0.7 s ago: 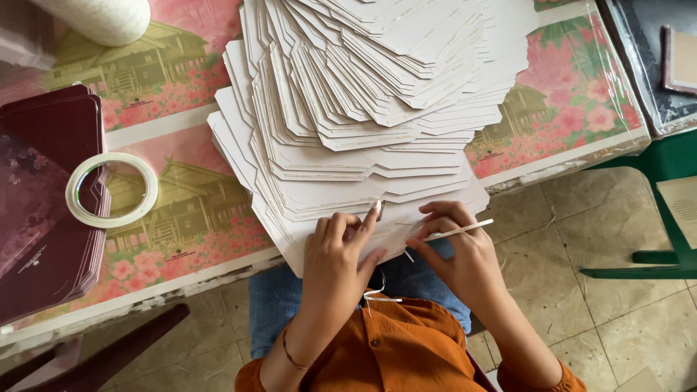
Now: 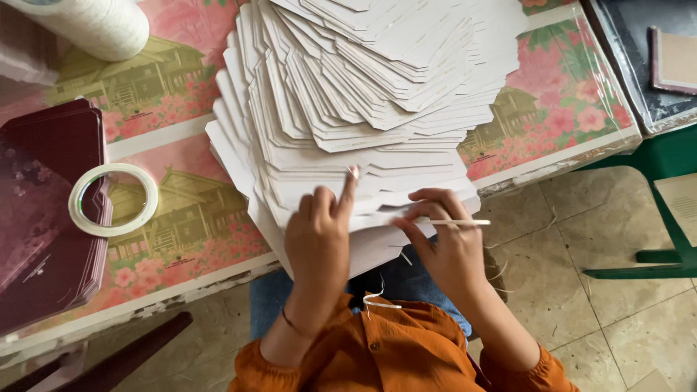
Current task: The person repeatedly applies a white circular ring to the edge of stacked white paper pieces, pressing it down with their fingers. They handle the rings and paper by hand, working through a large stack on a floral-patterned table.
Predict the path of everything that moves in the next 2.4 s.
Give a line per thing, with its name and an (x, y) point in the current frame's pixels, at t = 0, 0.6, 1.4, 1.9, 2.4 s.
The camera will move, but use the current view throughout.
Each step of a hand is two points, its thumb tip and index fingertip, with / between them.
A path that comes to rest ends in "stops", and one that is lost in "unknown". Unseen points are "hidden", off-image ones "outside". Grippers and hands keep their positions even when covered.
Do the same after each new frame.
thin white tape roll: (454, 222) (434, 260) (360, 278) (430, 244) (452, 237)
small cutter blade: (355, 172) (381, 216) (299, 234) (310, 227) (374, 186)
white die-cut paper sheet: (376, 218) (377, 227) (337, 244) (353, 245) (378, 218)
left hand: (329, 206)/(353, 174) (369, 240)/(381, 215) (312, 274)/(296, 231) (321, 276)/(304, 225) (352, 219)/(371, 187)
right hand: (394, 219)/(409, 219) (389, 248)/(393, 246) (314, 279)/(319, 241) (385, 248)/(395, 248) (399, 224)/(407, 223)

